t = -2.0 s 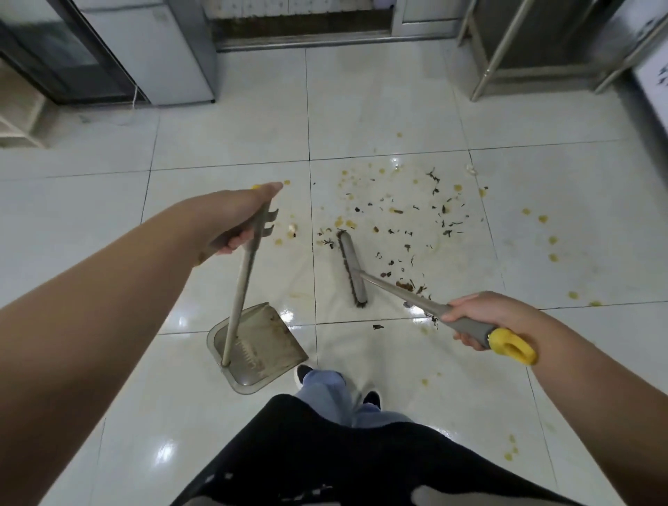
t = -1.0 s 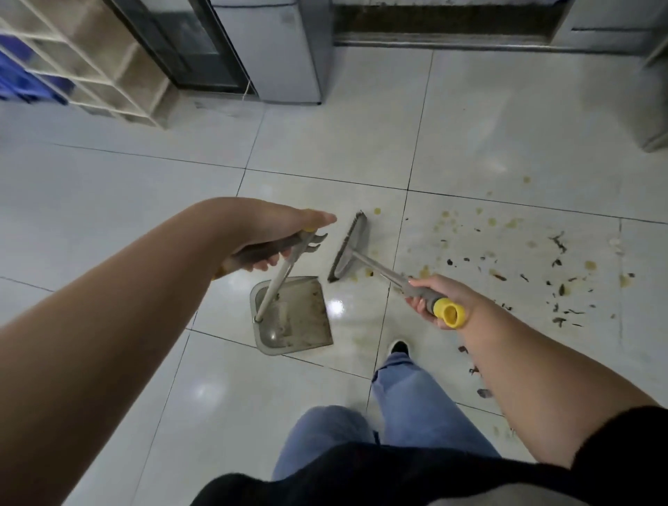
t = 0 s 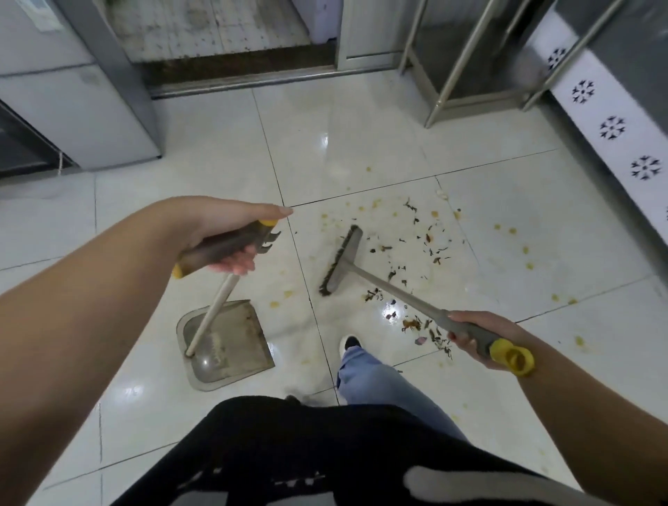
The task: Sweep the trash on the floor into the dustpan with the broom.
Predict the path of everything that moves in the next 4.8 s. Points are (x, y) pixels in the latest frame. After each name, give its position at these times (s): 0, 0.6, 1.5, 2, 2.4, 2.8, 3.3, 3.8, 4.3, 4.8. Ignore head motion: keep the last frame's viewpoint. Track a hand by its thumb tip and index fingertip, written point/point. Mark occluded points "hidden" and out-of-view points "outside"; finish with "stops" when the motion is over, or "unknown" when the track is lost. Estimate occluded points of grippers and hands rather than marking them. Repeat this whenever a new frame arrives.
gray broom with yellow handle tip: (399, 293) (342, 178) (392, 208) (424, 222) (459, 135) (485, 108) (482, 121) (473, 173) (484, 133) (463, 176)
long-handled gray dustpan: (222, 340) (321, 164) (265, 140) (302, 149) (369, 111) (440, 58) (454, 47) (433, 62) (438, 60) (425, 54)
bunch of food scraps and peels: (412, 280) (426, 198) (406, 246) (409, 271) (412, 268) (412, 268) (412, 268) (427, 236) (454, 172) (445, 180)
left hand: (296, 213)/(250, 248) (326, 78)/(273, 137) (293, 71)/(260, 92) (353, 60)/(315, 83) (416, 27)/(378, 42) (488, 15)/(447, 23) (512, 25)/(473, 27) (516, 32)/(484, 31) (501, 27)/(463, 36) (504, 21)/(463, 36)
right hand: (443, 317)/(441, 327) (361, 196)/(365, 195) (417, 223)/(411, 229) (442, 242)/(436, 248) (477, 161)/(471, 162) (491, 130)/(482, 129) (478, 138)/(476, 136) (472, 194)/(464, 200) (482, 148)/(474, 154) (459, 205)/(449, 203)

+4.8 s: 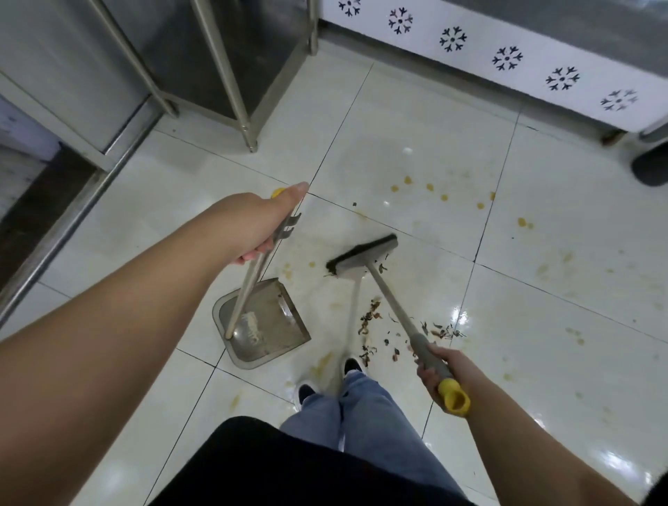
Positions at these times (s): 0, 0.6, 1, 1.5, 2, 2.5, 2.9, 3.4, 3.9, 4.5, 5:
gray broom with yellow handle tip: (392, 300) (391, 331) (400, 317) (438, 324) (504, 442) outside (527, 486) (593, 465) outside outside outside
long-handled gray dustpan: (258, 320) (252, 353) (303, 356) (371, 363) (394, 487) outside outside outside outside outside outside
bunch of food scraps and peels: (380, 321) (374, 339) (395, 333) (424, 340) (476, 413) (495, 491) (528, 460) (473, 390) (432, 351) stops
left hand: (308, 180)/(276, 241) (328, 208)/(294, 268) (311, 231)/(270, 296) (380, 267)/(325, 325) (457, 387)/(395, 429) outside outside outside outside outside outside
right hand: (422, 345)/(416, 361) (400, 363)/(398, 379) (412, 340)/(419, 355) (462, 346)/(462, 360) (538, 483)/(544, 505) outside (564, 485)/(585, 498) (637, 472)/(662, 481) outside outside outside

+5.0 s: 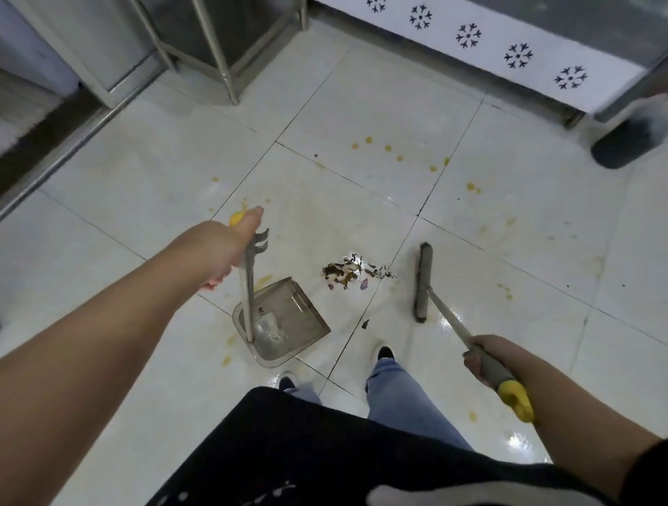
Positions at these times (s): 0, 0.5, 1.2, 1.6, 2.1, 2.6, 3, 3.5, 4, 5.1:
gray broom with yellow handle tip: (450, 316) (385, 348) (387, 380) (389, 365) (397, 391) (405, 351) (426, 348) (425, 304) (410, 274) (338, 308)
long-handled gray dustpan: (277, 319) (234, 319) (250, 314) (265, 311) (259, 323) (266, 318) (250, 315) (279, 282) (310, 251) (210, 342)
bunch of food scraps and peels: (352, 271) (352, 271) (352, 271) (352, 271) (352, 271) (352, 271) (352, 271) (352, 271) (353, 269) (283, 302)
left hand: (259, 208)/(235, 260) (272, 213)/(248, 259) (301, 209)/(273, 253) (293, 222)/(262, 268) (286, 225)/(258, 274) (303, 215)/(274, 259) (291, 205)/(257, 251) (266, 171)/(243, 218) (314, 145)/(293, 187) (127, 277)/(112, 326)
right hand: (466, 342)/(471, 350) (396, 370)/(397, 381) (401, 427)/(396, 440) (394, 406)/(390, 418) (410, 461)/(405, 479) (416, 389)/(410, 399) (439, 409)/(437, 420) (424, 329)/(428, 338) (402, 304)/(402, 302) (365, 328)/(364, 329)

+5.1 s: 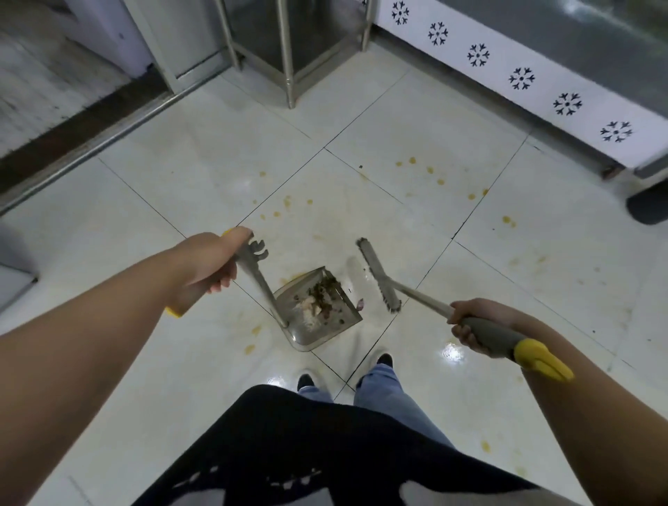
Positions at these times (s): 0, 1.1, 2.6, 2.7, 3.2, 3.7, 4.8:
gray broom with yellow handle tip: (423, 298) (481, 357) (498, 382) (496, 365) (450, 332) (449, 269) (445, 340)
long-handled gray dustpan: (311, 307) (366, 321) (357, 436) (375, 410) (416, 333) (387, 330) (373, 345)
bunch of food scraps and peels: (324, 297) (340, 257) (331, 399) (343, 384) (372, 346) (350, 348) (339, 358)
left hand: (250, 234)/(232, 275) (249, 427)/(288, 442) (289, 338)/(287, 389) (309, 331)/(303, 379) (338, 277)/(334, 326) (297, 249)/(304, 299) (330, 254)/(335, 298)
right hand: (447, 322)/(449, 320) (509, 371)/(522, 376) (510, 398)/(523, 407) (515, 380)/(529, 387) (454, 360)/(461, 360) (469, 293)/(468, 291) (486, 377)/(463, 356)

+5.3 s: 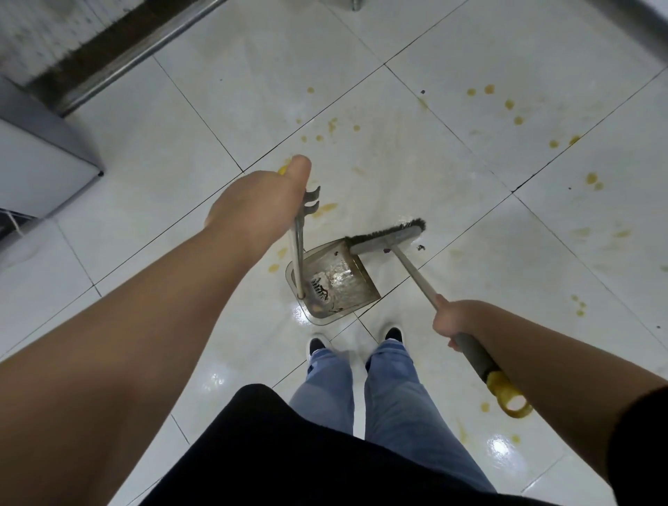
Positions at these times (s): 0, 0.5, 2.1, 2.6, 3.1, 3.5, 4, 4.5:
gray broom with yellow handle tip: (417, 278) (449, 289) hidden (438, 298) (417, 305) (385, 311) (428, 311) (430, 296)
long-handled gray dustpan: (329, 279) (325, 292) (293, 268) (298, 272) (296, 278) (291, 284) (287, 282) (285, 278)
bunch of food scraps and peels: (323, 287) (318, 300) (287, 275) (292, 280) (290, 287) (288, 291) (281, 290) (280, 287)
left hand: (289, 166)/(288, 217) (303, 169)/(296, 221) (254, 139)/(246, 186) (256, 140)/(250, 188) (250, 151)/(247, 199) (249, 154)/(247, 202) (246, 157)/(245, 204) (255, 148)/(253, 197)
right hand: (433, 311)/(441, 304) (485, 332)/(472, 318) unknown

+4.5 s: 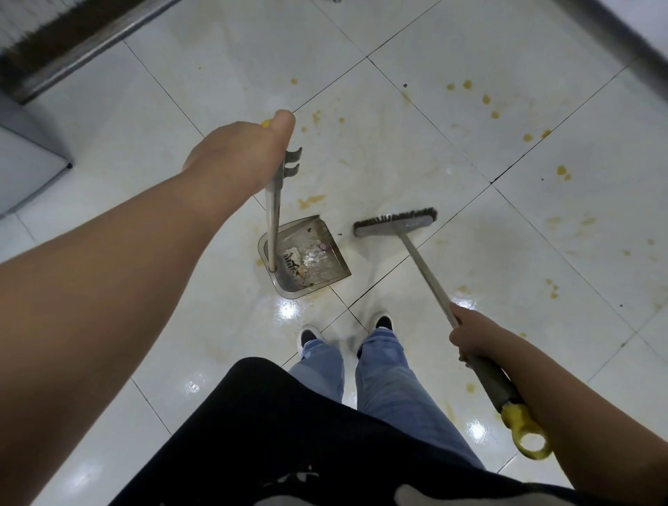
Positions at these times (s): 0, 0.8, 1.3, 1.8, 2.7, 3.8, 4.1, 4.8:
gray broom with yellow handle tip: (429, 276) (416, 267) (383, 285) (416, 305) (586, 367) outside outside outside
long-handled gray dustpan: (301, 256) (295, 249) (294, 254) (285, 276) (499, 302) outside outside outside
bunch of food scraps and peels: (295, 264) (290, 256) (290, 259) (280, 285) (491, 310) outside outside outside
left hand: (271, 123)/(268, 174) (262, 121)/(259, 175) (267, 118)/(268, 169) (262, 140)/(254, 194) (543, 157)/(493, 206) outside outside outside
right hand: (458, 333)/(444, 311) (451, 325)/(436, 298) (414, 330)/(403, 313) (443, 364)/(434, 333) (603, 406)/(624, 421) outside outside outside

